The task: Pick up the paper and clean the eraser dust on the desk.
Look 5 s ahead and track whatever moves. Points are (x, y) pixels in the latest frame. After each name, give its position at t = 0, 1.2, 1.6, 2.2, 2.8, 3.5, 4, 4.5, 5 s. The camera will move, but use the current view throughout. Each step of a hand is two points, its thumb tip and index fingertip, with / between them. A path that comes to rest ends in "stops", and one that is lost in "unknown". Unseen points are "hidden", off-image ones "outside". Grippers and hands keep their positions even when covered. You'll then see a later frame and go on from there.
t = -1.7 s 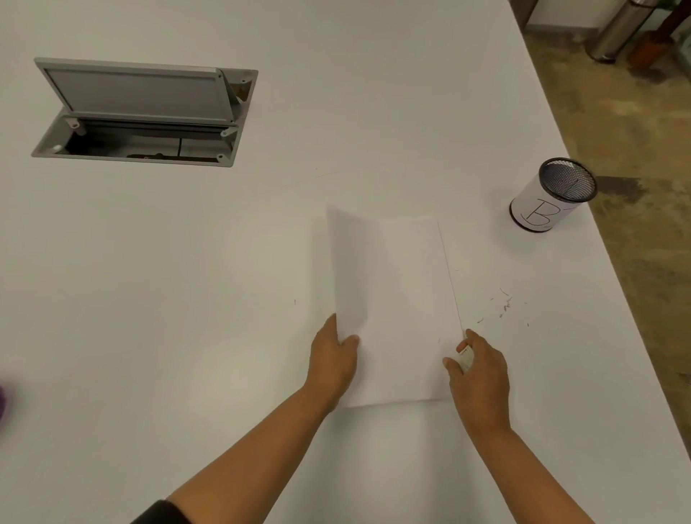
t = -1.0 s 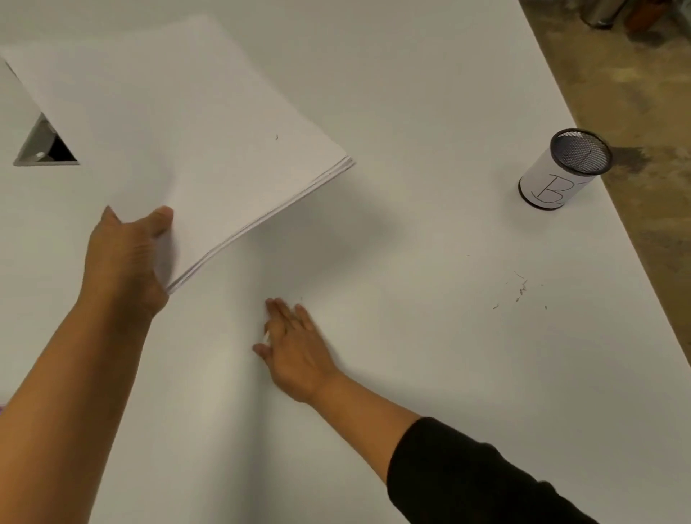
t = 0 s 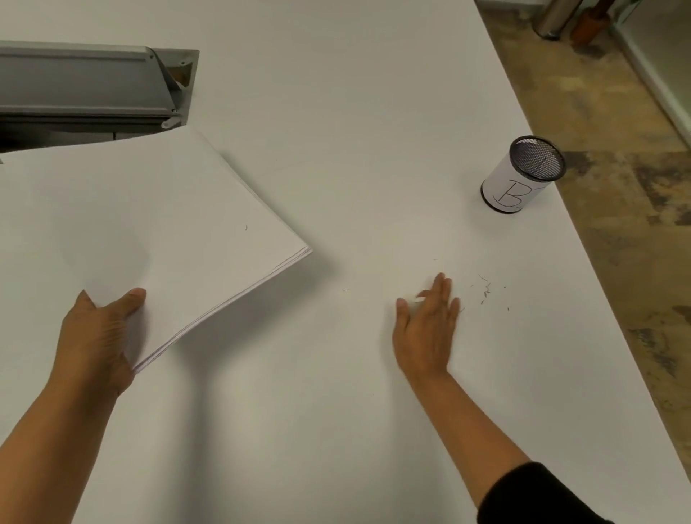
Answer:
stack of white paper: (157, 238) (203, 275) (220, 284) (246, 297) (330, 300) (334, 300) (338, 308) stops
small white eraser: (416, 301) (440, 302) (380, 420) (431, 401) (423, 347) (434, 328) (427, 306) (420, 280) (407, 313)
left hand: (142, 290)/(131, 270) (174, 328)/(156, 304) unknown
right hand: (400, 301)/(438, 280) (438, 300)/(459, 271) (389, 397)/(384, 368) (429, 389)/(422, 358) (423, 344)/(440, 310) (433, 320)/(456, 289) (416, 301)/(433, 270) (416, 276)/(435, 255) (412, 301)/(418, 277)

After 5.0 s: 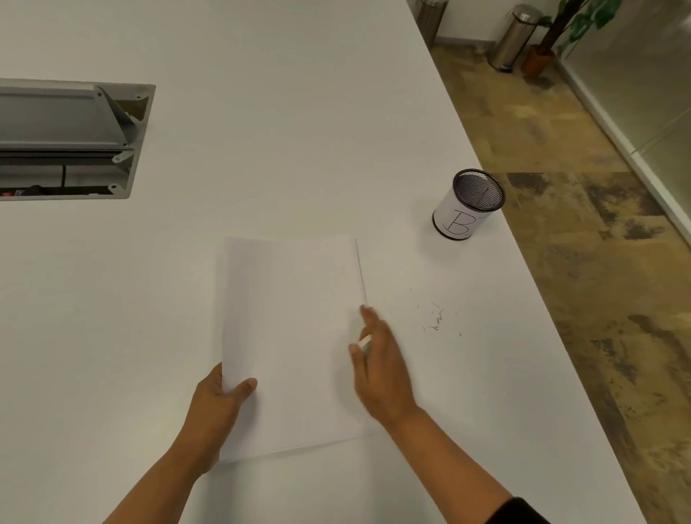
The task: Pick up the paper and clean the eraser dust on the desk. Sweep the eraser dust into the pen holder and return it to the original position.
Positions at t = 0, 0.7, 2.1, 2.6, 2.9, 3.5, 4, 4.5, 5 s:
small white eraser: (364, 342) (373, 329) hidden (195, 326) stops
dark eraser dust: (437, 320) (437, 320) (437, 320) (437, 320) (443, 319) (454, 317) (465, 320) (469, 321) (473, 322)
left hand: (254, 378)/(248, 361) (227, 350)/(216, 323) (167, 362)/(186, 329) (349, 398)/(343, 354) (385, 426)/(373, 380) stops
right hand: (360, 335)/(369, 308) (363, 329)/(363, 325) (439, 359)/(465, 340) (400, 370)/(405, 336) (411, 347)/(424, 311) (377, 329)/(395, 286) (382, 330)/(401, 292) (442, 318)/(481, 294) (453, 312)/(477, 284)

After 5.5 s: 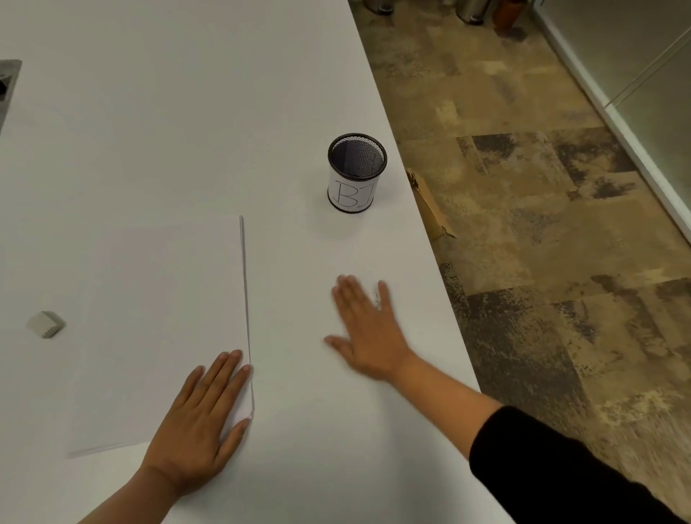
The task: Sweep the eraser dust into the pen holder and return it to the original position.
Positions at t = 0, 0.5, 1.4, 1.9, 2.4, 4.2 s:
black mesh pen holder with white label: (355, 173) (355, 173) (355, 173) (355, 173) (355, 173) (457, 281)
dark eraser dust: (377, 299) (397, 282) (397, 282) (397, 282) (397, 282) hidden
left hand: (244, 411)/(244, 361) (273, 394)/(267, 342) (357, 301)/(329, 268) (439, 296)/(421, 253) (406, 293)/(366, 260) (452, 257)/(399, 213)
right hand: (325, 330)/(339, 291) (332, 367)/(338, 318) (394, 316)/(432, 292) (418, 300)/(443, 276) (381, 210)/(422, 169) (437, 299)/(489, 246)

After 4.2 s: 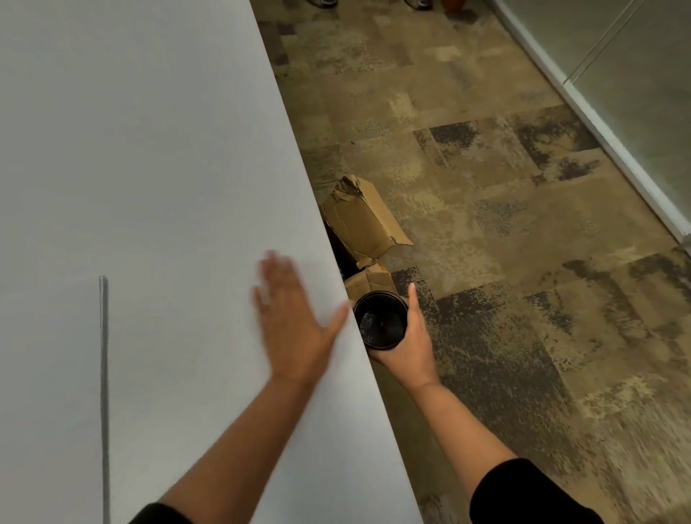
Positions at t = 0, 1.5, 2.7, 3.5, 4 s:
stack of white paper: (45, 405) (45, 405) (45, 405) (12, 426) (4, 429)
black mesh pen holder with white label: (380, 321) (406, 266) (194, 245) stops
left hand: (356, 304)/(287, 257) (255, 310)/(236, 263) outside outside outside
right hand: (358, 345)/(406, 280) (369, 273)/(457, 232) (145, 317)/(223, 274) (64, 386)/(95, 334) (91, 383)/(126, 341)

